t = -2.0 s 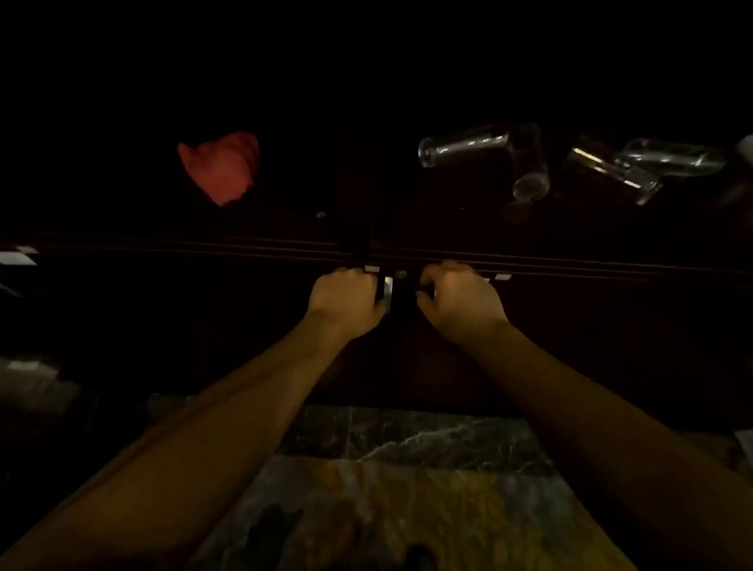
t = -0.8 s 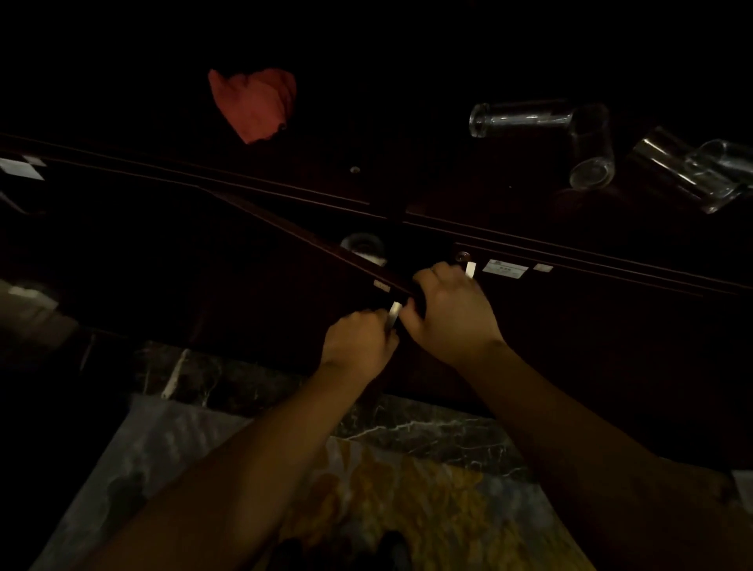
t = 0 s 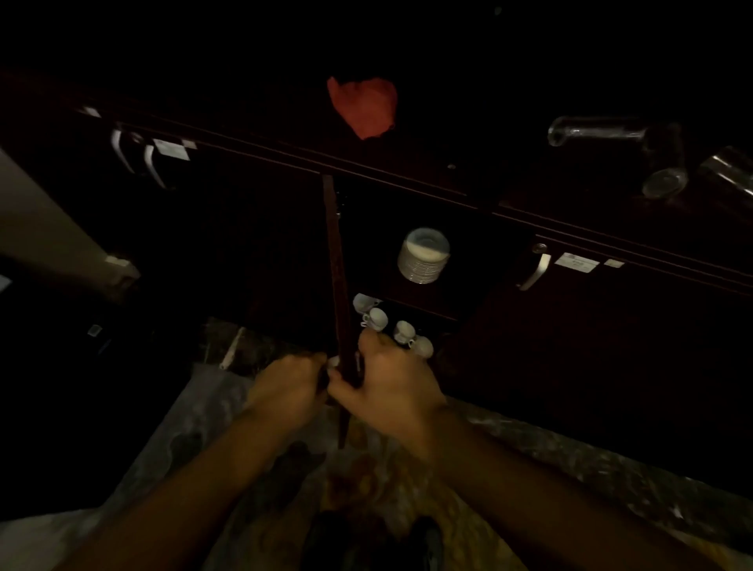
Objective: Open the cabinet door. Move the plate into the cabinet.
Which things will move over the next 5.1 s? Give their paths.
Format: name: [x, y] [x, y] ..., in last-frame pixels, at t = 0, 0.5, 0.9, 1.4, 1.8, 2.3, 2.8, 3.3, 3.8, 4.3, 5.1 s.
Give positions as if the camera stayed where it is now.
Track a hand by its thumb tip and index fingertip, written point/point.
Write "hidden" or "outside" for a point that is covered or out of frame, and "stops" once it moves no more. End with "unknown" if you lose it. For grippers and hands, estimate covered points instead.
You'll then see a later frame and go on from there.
dark wooden cabinet door (left-hinged): [339, 316] [278, 314] [265, 320] [257, 270] stops
dark wooden cabinet door with white label (right-hinged): [594, 359] [594, 359] [594, 359] [594, 352] [590, 353] [578, 361] [613, 389] [670, 428] [712, 453] outside [751, 395]
left hand: [333, 374]/[326, 371] [225, 374]/[224, 371] [213, 303]/[230, 281] [533, 250]/[546, 199] [526, 268]/[558, 201] [517, 286]/[559, 214] [637, 396]/[695, 375] [707, 476]/outside outside outside [471, 292]/[460, 278]
right hand: [330, 368]/[356, 346] [190, 360]/[244, 327] [310, 325]/[333, 320] [544, 257]/[554, 269] [536, 266]/[538, 269] [532, 336]/[564, 341] [590, 427]/[619, 417] [684, 509]/[715, 501] outside outside [522, 336]/[526, 319]

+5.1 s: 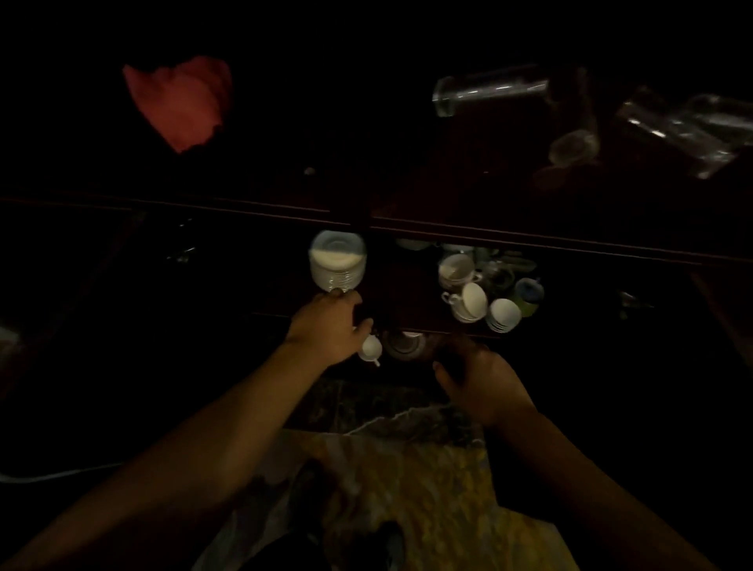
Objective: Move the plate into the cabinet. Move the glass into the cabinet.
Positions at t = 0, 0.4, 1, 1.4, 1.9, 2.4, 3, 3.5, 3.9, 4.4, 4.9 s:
stack of white saucers: [338, 261] [338, 261] [337, 258] [339, 258] [369, 259] [399, 261] [416, 262] [416, 263] [430, 271] stops
tall clear glass: [491, 91] [491, 91] [491, 91] [491, 91] [491, 91] [491, 91] [491, 91] [491, 91] [491, 91] [491, 91] [505, 83]
left hand: [371, 320]/[359, 301] [314, 262]/[296, 259] [316, 254]/[313, 257] [317, 257]/[315, 256] [347, 255]/[346, 258] [378, 256]/[374, 260] [396, 256]/[390, 260] [404, 261]/[395, 262] [424, 302]/[413, 288] [560, 169]/[537, 135] [501, 98]/[493, 54]
right hand: [436, 365]/[441, 339] [355, 326]/[362, 292] [355, 336]/[358, 304] [364, 336]/[370, 303] [383, 333]/[393, 302] [401, 339]/[410, 306] [411, 342]/[418, 308] [412, 348]/[414, 316] [428, 320]/[423, 288] [599, 196]/[591, 181] [560, 94]/[582, 85]

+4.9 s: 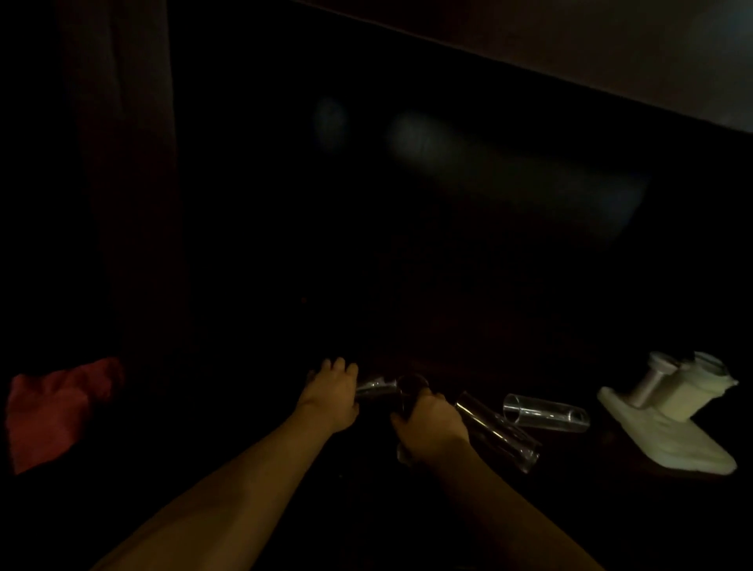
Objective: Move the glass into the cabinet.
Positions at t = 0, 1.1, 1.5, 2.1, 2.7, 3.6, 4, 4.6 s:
tall clear glass: [411, 417] [421, 407] [419, 403] [416, 393] stops
tall clear glass: [498, 431] [498, 431] [498, 431] [498, 431] [498, 431] [501, 430] [505, 449] [409, 446]
tall clear glass: [546, 414] [546, 414] [546, 414] [546, 414] [546, 414] [544, 414] [529, 414] [461, 428]
left hand: [356, 405]/[351, 369] [380, 401]/[355, 373] [384, 404]/[357, 377] [381, 395]/[356, 368] [477, 448]/[464, 434] [521, 418]/[485, 418] [525, 456]/[491, 418] [425, 472]/[406, 417]
right hand: [395, 412]/[415, 399] [405, 425]/[424, 411] [403, 430]/[419, 401] [397, 419]/[415, 389] [482, 416]/[481, 390] [554, 428]/[539, 394] [534, 434]/[527, 401] [448, 451]/[458, 414]

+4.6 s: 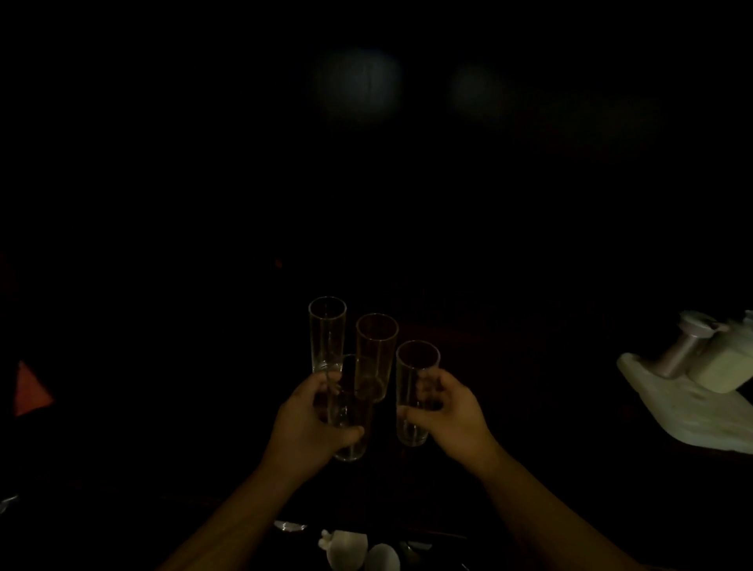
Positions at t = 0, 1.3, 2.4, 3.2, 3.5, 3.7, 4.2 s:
tall clear glass: [349, 407] [352, 402] [345, 434] [310, 375] [316, 370] stops
tall clear glass: [415, 392] [421, 410] [400, 391] stops
left hand: [364, 434]/[347, 378] [367, 427]/[350, 380] [347, 483]/[338, 407] [329, 390]/[309, 355] [336, 384]/[304, 336] [337, 382]/[303, 324] [336, 386]/[321, 318]
right hand: [400, 414]/[415, 378] [402, 437]/[417, 398] [324, 468]/[341, 415] [317, 397]/[332, 335] [358, 359]/[368, 310] [391, 351]/[414, 306] [389, 418]/[409, 383]

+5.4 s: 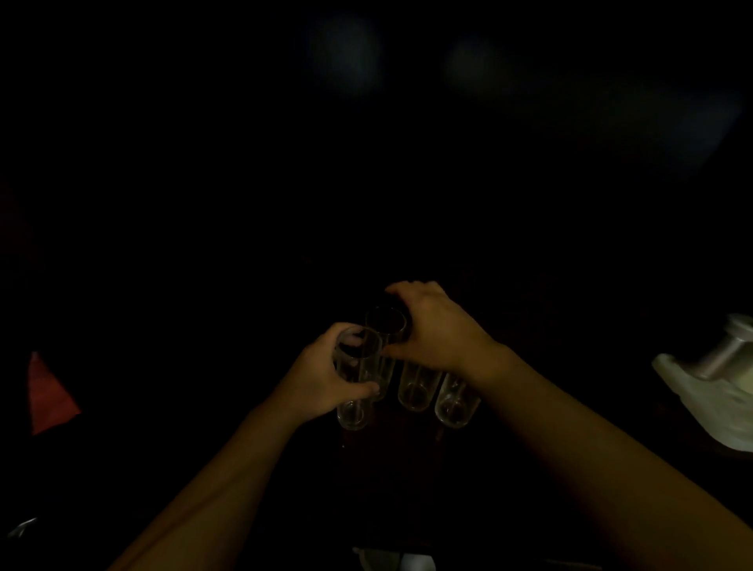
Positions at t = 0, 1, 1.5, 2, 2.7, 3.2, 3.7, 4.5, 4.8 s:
tall clear glass: [382, 350] [377, 370] [377, 370] [377, 370] [375, 374] [371, 427] outside outside [204, 537]
tall clear glass: [356, 378] [334, 375] [334, 375] [335, 376] [328, 372] [313, 424] outside outside [140, 546]
left hand: [382, 387]/[363, 323] [344, 418]/[329, 357] [339, 418]/[332, 377] [350, 402]/[336, 369] [344, 397]/[330, 355] [332, 456]/[312, 397] outside outside outside/[146, 531]
right hand: [383, 351]/[388, 286] [422, 403]/[437, 347] [442, 489]/[449, 451] [373, 434]/[379, 400] [349, 397]/[373, 369] [348, 461]/[376, 418] outside outside outside/[209, 531]

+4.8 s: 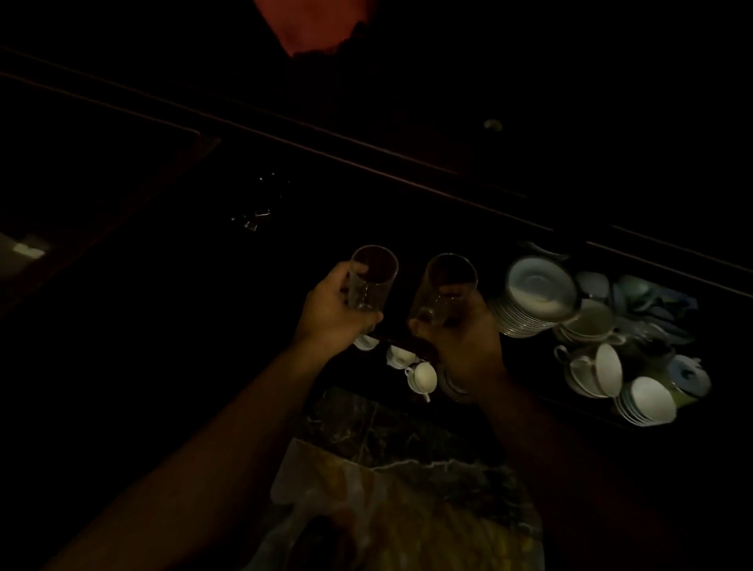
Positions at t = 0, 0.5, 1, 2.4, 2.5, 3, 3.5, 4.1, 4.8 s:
tall clear glass: [444, 294] [417, 258] [417, 256] [418, 266] stops
tall clear glass: outside outside outside outside outside outside outside outside [604, 380]
tall clear glass: [371, 284] [370, 251] [377, 243] [385, 256] stops
left hand: [381, 318]/[368, 273] [380, 278]/[366, 242] [384, 268]/[370, 237] unknown
right hand: [414, 327]/[438, 292] [395, 287]/[413, 265] [396, 280]/[406, 266] unknown

